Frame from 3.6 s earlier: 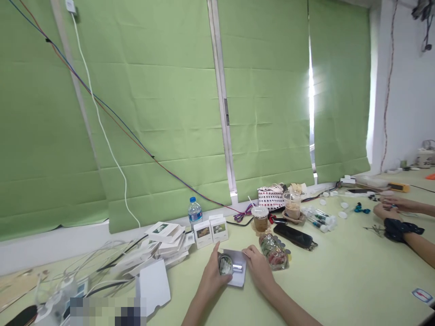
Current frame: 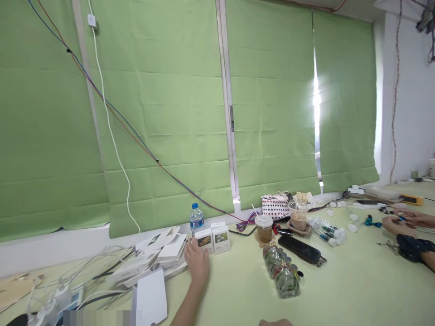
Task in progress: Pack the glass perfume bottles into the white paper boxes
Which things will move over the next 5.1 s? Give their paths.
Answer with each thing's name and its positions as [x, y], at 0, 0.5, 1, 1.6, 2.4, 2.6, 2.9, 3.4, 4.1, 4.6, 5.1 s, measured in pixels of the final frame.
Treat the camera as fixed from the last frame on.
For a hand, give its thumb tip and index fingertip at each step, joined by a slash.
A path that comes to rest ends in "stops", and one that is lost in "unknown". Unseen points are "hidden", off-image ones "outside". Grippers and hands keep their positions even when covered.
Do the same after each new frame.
white perfume carton: [204, 241] [207, 264] [222, 287] [228, 291] [225, 288] [225, 296] [219, 293] [194, 274] [198, 271] [186, 287] [198, 284]
white cardboard insert: hidden hidden hidden hidden hidden hidden [234, 301] [209, 273] [242, 254] [181, 239] [181, 239]
round glass perfume bottle: hidden hidden hidden hidden hidden hidden hidden [226, 303] [218, 314] stops
left hand: [202, 248]/[197, 236] [207, 251]/[204, 253] [228, 307]/[216, 268] [226, 304]/[225, 274] [215, 301]/[220, 271] [214, 301]/[227, 275] [215, 291]/[230, 275] [186, 284]/[203, 261] [195, 282]/[188, 258] [176, 279]/[184, 278] [193, 275]/[199, 277]

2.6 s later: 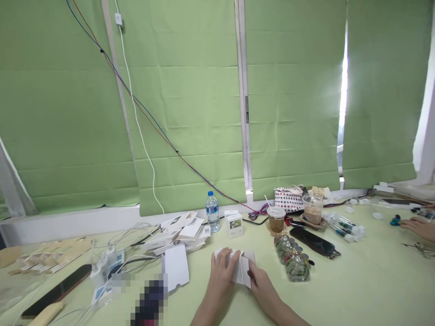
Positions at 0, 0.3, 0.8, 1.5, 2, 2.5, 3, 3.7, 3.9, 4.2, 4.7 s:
white perfume carton: [238, 268] [233, 266] [211, 248] [214, 246] [204, 258] [215, 256] [211, 256] [207, 257] [206, 256] [210, 255] [195, 238]
white cardboard insert: hidden [245, 275] [224, 250] [254, 236] [200, 219] stops
left hand: [228, 272]/[240, 253] [228, 265]/[242, 254] [204, 256]/[218, 239] [212, 256]/[206, 235] [195, 251]/[202, 252] [209, 249]/[215, 252] [204, 248]/[210, 252] [202, 246]/[206, 249] [201, 247]/[204, 247] [211, 250]/[201, 244] [207, 242]/[185, 232]
right hand: [246, 275]/[239, 270] [252, 275]/[242, 267] [253, 270]/[251, 274] [263, 240]/[262, 238] [216, 231]/[215, 228] [229, 264]/[224, 254] [231, 261]/[223, 262] [228, 266]/[231, 275] [226, 268]/[230, 276] [228, 267]/[225, 270] [236, 262]/[227, 259]

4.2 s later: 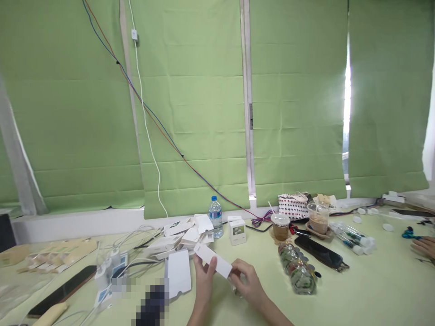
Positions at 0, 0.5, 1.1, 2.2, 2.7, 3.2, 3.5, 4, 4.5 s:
white perfume carton: [213, 260] [199, 242] [191, 233] stops
round glass perfume bottle: [238, 284] [238, 284] [239, 282] [240, 274] [240, 267] [251, 283] [279, 301] [314, 308] [308, 286]
gold perfume cap: hidden hidden [251, 282] [250, 271] [253, 276] [280, 296] [329, 296] [333, 287] [330, 283]
left hand: [215, 255]/[204, 249] [211, 247]/[189, 236] [207, 255]/[216, 242] [242, 286]/[243, 265] [233, 275]/[248, 265] [255, 285]/[251, 269] [287, 315]/[280, 283] outside/[309, 296] [301, 302]/[303, 285]
right hand: [231, 274]/[228, 277] [240, 269]/[231, 265] [249, 287]/[249, 285] [254, 281]/[249, 274] [253, 277]/[248, 280] [281, 303]/[277, 300] [329, 300]/[321, 292] [333, 291]/[325, 284] [331, 288]/[328, 283]

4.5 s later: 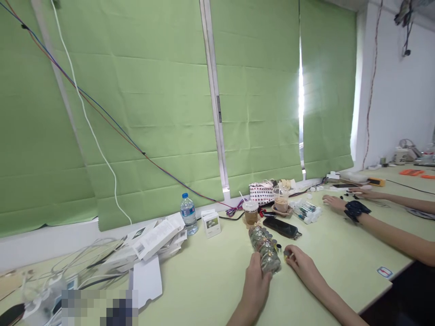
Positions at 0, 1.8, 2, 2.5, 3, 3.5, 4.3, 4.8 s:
white perfume carton: [211, 225] [213, 229] [214, 254] [214, 266] [214, 264] [215, 259] [198, 259] [180, 254]
left hand: [266, 277]/[267, 262] [214, 233]/[210, 231] [221, 258]/[213, 255] [215, 279]/[213, 254] [210, 279]/[211, 254] [208, 274]/[209, 246] [192, 268]/[208, 246] [182, 263]/[192, 241]
right hand: [289, 258]/[286, 255] [240, 279]/[238, 272] [225, 245]/[223, 240] [220, 265]/[215, 251] [223, 254]/[217, 253] [224, 257]/[219, 263] [225, 260]/[225, 263] [237, 260]/[237, 260]

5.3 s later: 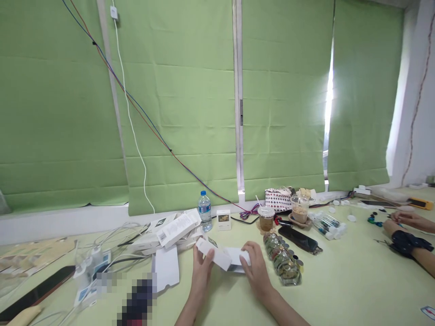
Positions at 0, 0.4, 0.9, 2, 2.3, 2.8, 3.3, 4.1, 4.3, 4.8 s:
white perfume carton: [213, 254] [216, 255] [215, 254] [214, 260] [214, 256] [207, 249] [172, 227] hidden hidden hidden
white cardboard insert: [237, 259] [240, 255] [240, 255] [240, 255] [240, 255] [240, 255] [233, 259] [236, 252] [237, 250] [210, 248]
round glass perfume bottle: hidden hidden hidden hidden hidden [229, 269] [229, 269] [230, 259] [229, 260] [236, 270]
silver perfume cap: hidden hidden hidden hidden hidden hidden hidden [241, 261] [240, 261] [247, 269]
left hand: [213, 248]/[203, 238] [213, 248]/[217, 249] [208, 248]/[213, 249] [203, 244]/[210, 247] [210, 247]/[202, 239] [198, 239]/[187, 231] [182, 222]/[172, 212] [234, 260]/[234, 247] [226, 244]/[227, 233] [195, 240]/[198, 237]
right hand: [243, 257]/[240, 251] [233, 266]/[231, 253] [237, 262]/[228, 262] [228, 268]/[229, 276] [232, 263]/[227, 264] [232, 256]/[234, 269] [245, 259]/[239, 263] [245, 268]/[238, 256] [242, 264]/[237, 260] [251, 272]/[245, 273]

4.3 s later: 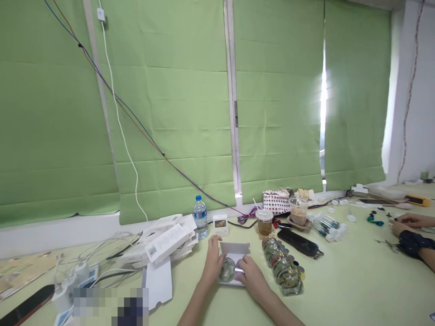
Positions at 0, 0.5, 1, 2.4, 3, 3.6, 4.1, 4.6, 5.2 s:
white cardboard insert: [235, 260] [205, 259] [168, 225] [164, 229] stops
round glass perfume bottle: [227, 270] [234, 281] [231, 282] [230, 276] [289, 307] [297, 287] [297, 293] stops
silver perfume cap: [239, 271] [246, 279] [243, 281] [246, 282] [318, 286] [310, 280] hidden hidden hidden
white perfume carton: [220, 225] [220, 225] [220, 225] [220, 225] [220, 225] [220, 225] [220, 224] [218, 242] [229, 277]
left hand: [223, 252]/[224, 240] [189, 250]/[193, 247] [172, 230]/[172, 227] [237, 285]/[234, 264] [285, 311]/[285, 294] [294, 301]/[287, 282] [223, 230]/[212, 224] [222, 250]/[218, 247] [235, 294]/[225, 265]
right hand: [240, 274]/[235, 270] [250, 283]/[244, 283] [248, 285]/[242, 284] [250, 292]/[244, 285] [317, 290]/[313, 284] [315, 287]/[307, 281] unknown

